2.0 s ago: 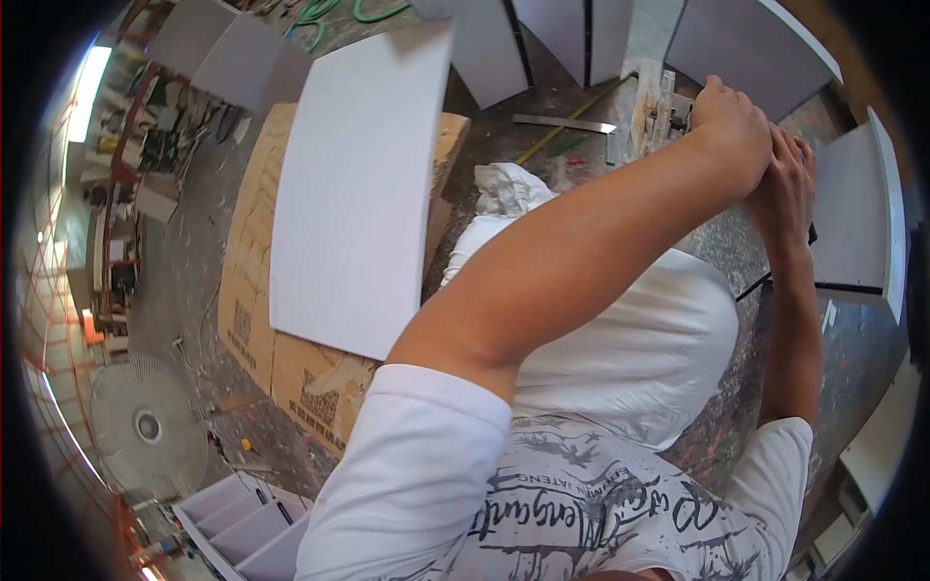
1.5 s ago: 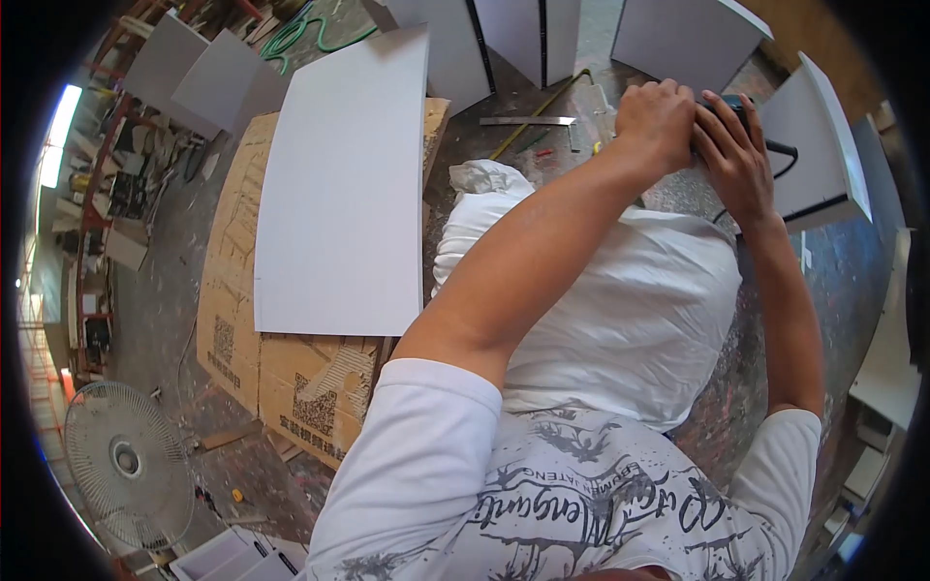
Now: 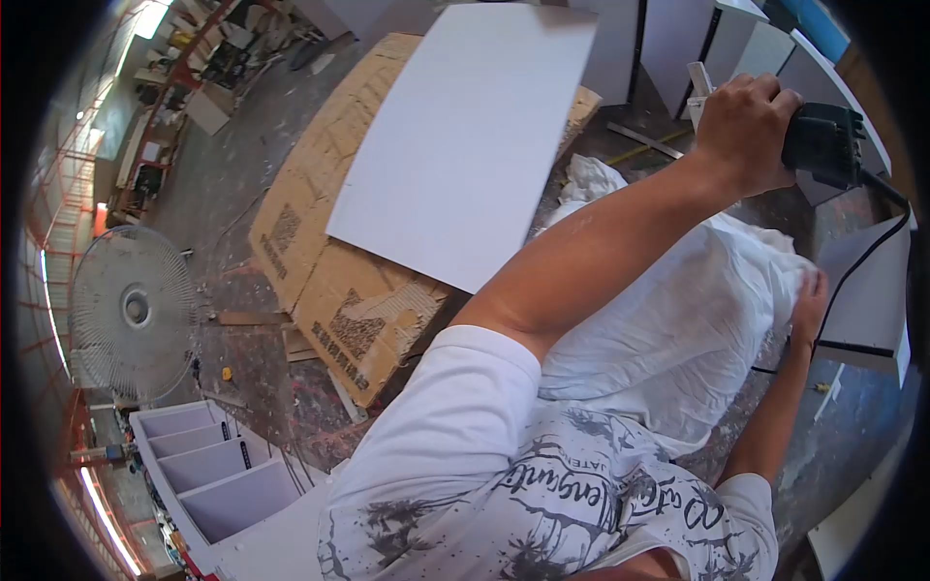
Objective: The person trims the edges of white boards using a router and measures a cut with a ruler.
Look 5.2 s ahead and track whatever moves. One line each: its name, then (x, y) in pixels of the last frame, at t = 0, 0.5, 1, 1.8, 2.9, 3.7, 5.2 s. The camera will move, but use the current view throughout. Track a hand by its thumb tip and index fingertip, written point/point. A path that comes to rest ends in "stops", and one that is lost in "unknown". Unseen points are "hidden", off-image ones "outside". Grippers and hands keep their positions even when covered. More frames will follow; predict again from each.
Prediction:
dark teal trim router with clear base: (802, 139) (843, 171) (839, 124) (823, 148) (838, 145) (837, 147) (755, 99)
white rectangular board: (462, 142) (462, 142) (462, 142) (462, 142) (455, 140) (458, 211) (459, 236)
left hand: (790, 168)/(792, 109) (838, 214)/(830, 145) (841, 166)/(833, 87) (865, 130)/(846, 123) (579, 190)/(549, 188) (552, 59)/(520, 75) (584, 233)/(594, 172)
right hand: (806, 273)/(812, 268) (813, 200)/(823, 175) (792, 158)/(796, 144) (783, 152)/(810, 118) (814, 144)/(818, 132) (817, 146)/(817, 136) (729, 102)/(742, 96)

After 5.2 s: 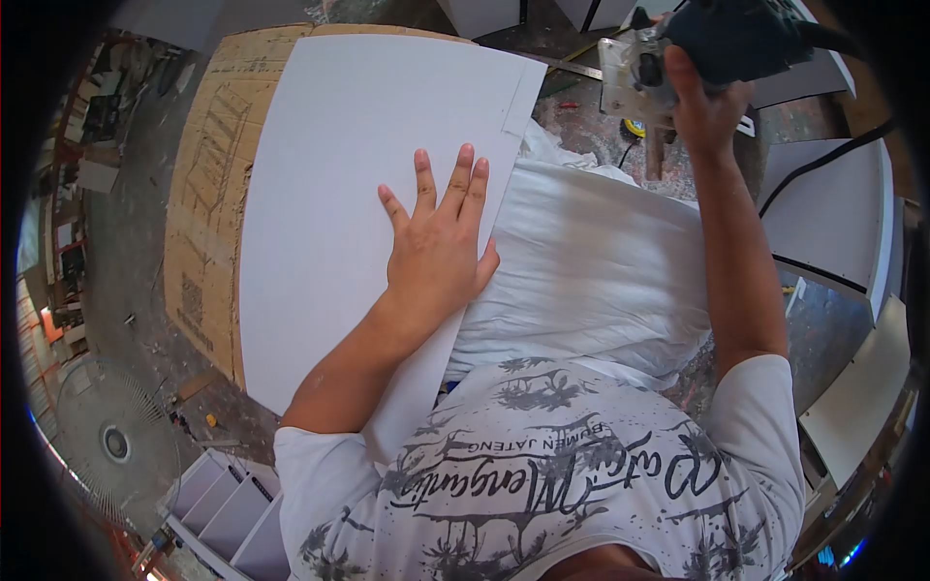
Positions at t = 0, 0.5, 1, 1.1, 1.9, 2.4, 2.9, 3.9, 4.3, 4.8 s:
dark teal trim router with clear base: (712, 44) (590, 11) (570, 26) (567, 29) (587, 41) (577, 29) (569, 34) (533, 56) (536, 52) (529, 63)
white rectangular board: (363, 225) (327, 161) (336, 88) (341, 81) (355, 100) (363, 68) (357, 84) (377, 71) (358, 50) (372, 80)
left hand: (483, 240)/(479, 164) (463, 45)/(443, 11) (488, 121)/(485, 38) (491, 122)/(491, 42) (493, 111)/(480, 40) (481, 116)/(484, 33) (495, 105)/(479, 37) (477, 121)/(483, 51) (475, 125)/(481, 55) (473, 128)/(477, 60)
right hand: (673, 51)/(688, 33) (533, 40)/(561, 7) (517, 62)/(560, 6) (514, 68)/(557, 3) (564, 56)/(579, 15) (593, 66)/(572, 1) (608, 57)/(547, 1) (566, 122)/(521, 1) (521, 112)/(546, 13) (530, 139)/(515, 13)

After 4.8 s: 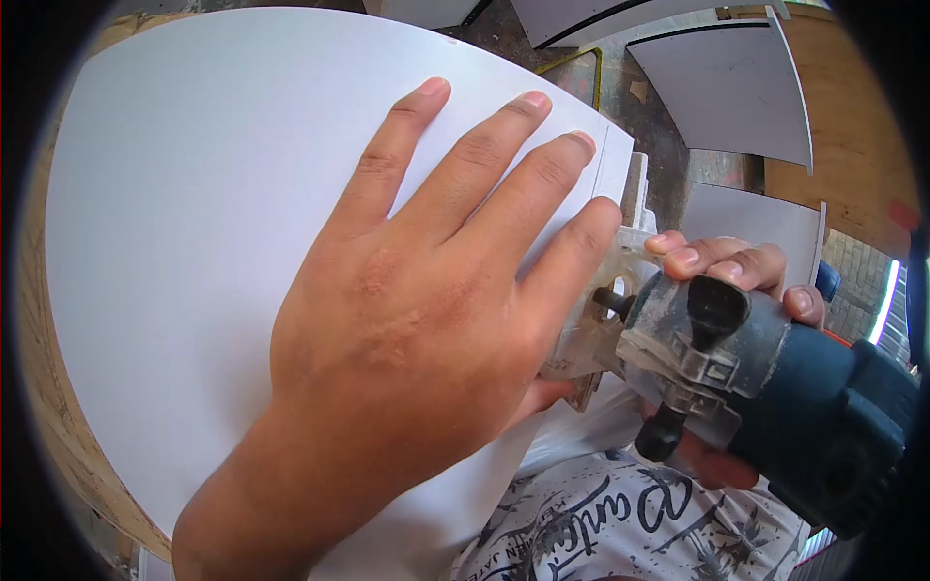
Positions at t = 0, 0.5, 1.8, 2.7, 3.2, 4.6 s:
white rectangular board: (298, 298) (316, 298) (318, 302) (328, 306) (331, 297) (336, 293)
left hand: (537, 363)/(585, 218) (541, 365)/(590, 229) (530, 374)/(580, 233) (493, 356)/(576, 228) (523, 347)/(580, 220) (525, 347)/(578, 219)
right hand: (707, 508)/(810, 301) (707, 503)/(819, 282) (690, 519)/(858, 304) (732, 472)/(837, 313) (743, 426)/(824, 306) (745, 391)/(802, 293)

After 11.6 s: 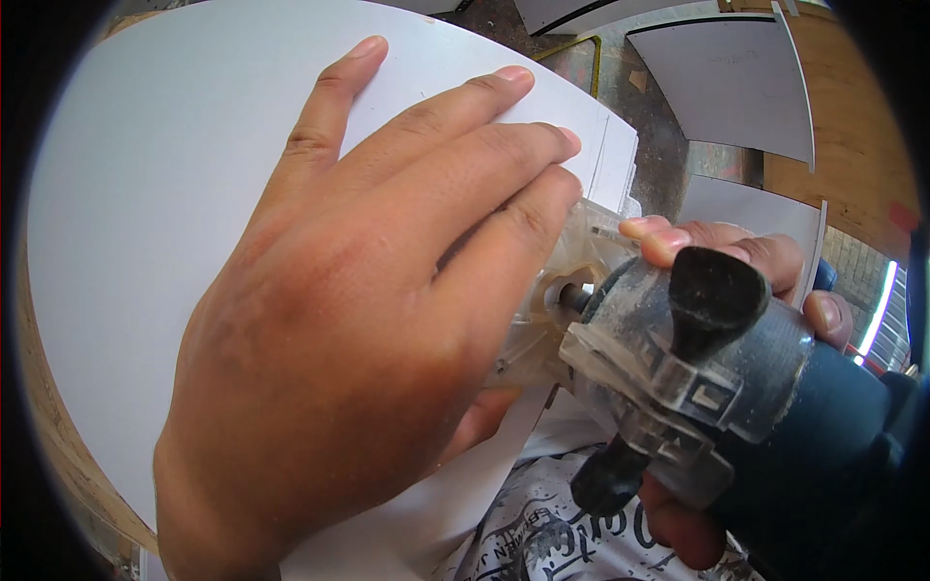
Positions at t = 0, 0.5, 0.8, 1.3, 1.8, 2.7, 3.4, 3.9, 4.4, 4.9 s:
dark teal trim router with clear base: (770, 404) (762, 404) (755, 407) (738, 402) (804, 346) (772, 239) (768, 311) (790, 197) (799, 142) (786, 120)
white rectangular board: hidden hidden hidden (270, 323) (256, 396) (287, 390) (257, 348) (254, 361) (265, 343) (264, 344)
right hand: (841, 348)/(776, 296) (793, 393)/(760, 289) (764, 455)/(786, 280) (640, 548)/(869, 370) (793, 463)/(855, 266) (819, 292)/(792, 168) (756, 425)/(810, 184) (796, 290)/(812, 102) (835, 255)/(802, 71) (803, 201)/(773, 100)

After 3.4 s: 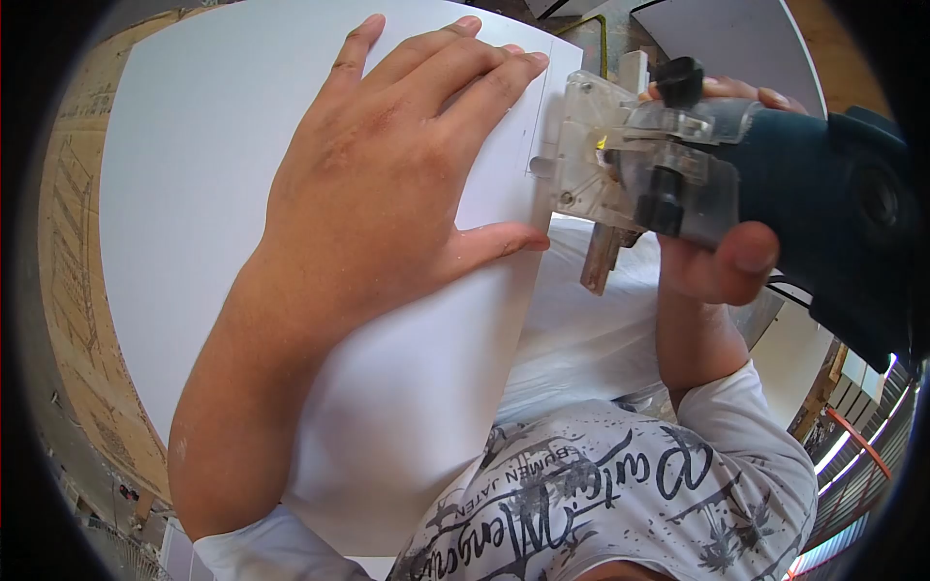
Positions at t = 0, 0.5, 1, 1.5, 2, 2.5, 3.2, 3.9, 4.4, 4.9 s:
dark teal trim router with clear base: (748, 171) (745, 87) (743, 47) (750, 47) (745, 36) (744, 35) (744, 31) (739, 29) (731, 19) (729, 16)
white rectangular board: (320, 254) (322, 244) (336, 221) (334, 226) (335, 231) (336, 235) (337, 228) (336, 220) stops
left hand: (459, 184)/(510, 59) (498, 225)/(540, 62) (512, 241)/(567, 91) (505, 211)/(568, 76) (476, 164)/(548, 64) (483, 158)/(551, 53) (478, 149)/(547, 50) (504, 204)/(548, 58) stops
right hand: (763, 260)/(764, 78) (768, 151)/(750, 17) (793, 118)/outside (780, 111)/(738, 36) (768, 67)/(716, 33) (786, 59)/(737, 7) (801, 62)/(750, 14) (763, 57)/(718, 23) (781, 42)/outside (778, 42)/outside

